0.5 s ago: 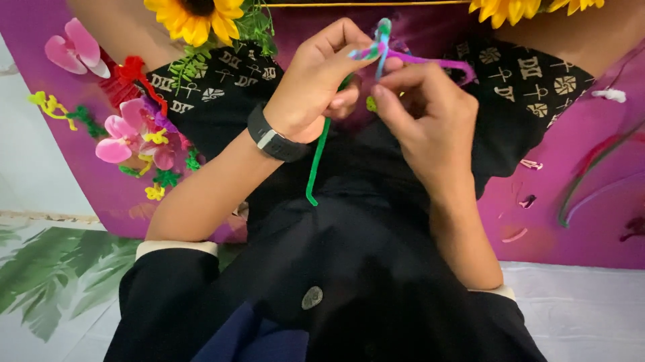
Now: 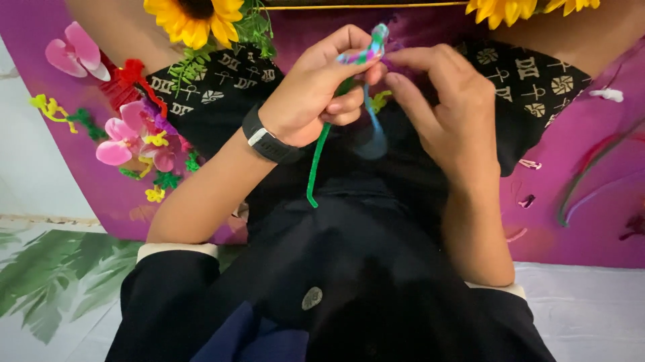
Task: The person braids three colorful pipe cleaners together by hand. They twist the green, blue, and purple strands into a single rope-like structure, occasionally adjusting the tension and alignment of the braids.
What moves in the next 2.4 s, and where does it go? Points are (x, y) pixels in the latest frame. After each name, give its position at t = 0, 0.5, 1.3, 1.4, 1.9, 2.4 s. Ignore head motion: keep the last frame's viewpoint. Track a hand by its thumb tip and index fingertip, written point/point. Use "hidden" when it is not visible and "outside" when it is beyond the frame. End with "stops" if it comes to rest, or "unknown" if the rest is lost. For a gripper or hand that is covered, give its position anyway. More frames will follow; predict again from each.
braided green, blue and purple pipe cleaners: (371, 55) (383, 78) (404, 86) (404, 87) (399, 80) (378, 33)
left hand: (367, 57)/(367, 57) (374, 77)/(372, 68) (382, 90)/(395, 96) (383, 98)/(396, 97) (381, 95)/(385, 89) (360, 35)/(354, 32)
right hand: (392, 78)/(393, 58) (408, 58)/(411, 50) (400, 90)/(408, 80) (398, 93)/(407, 83) (394, 82)/(404, 75) (399, 76)/(400, 72)

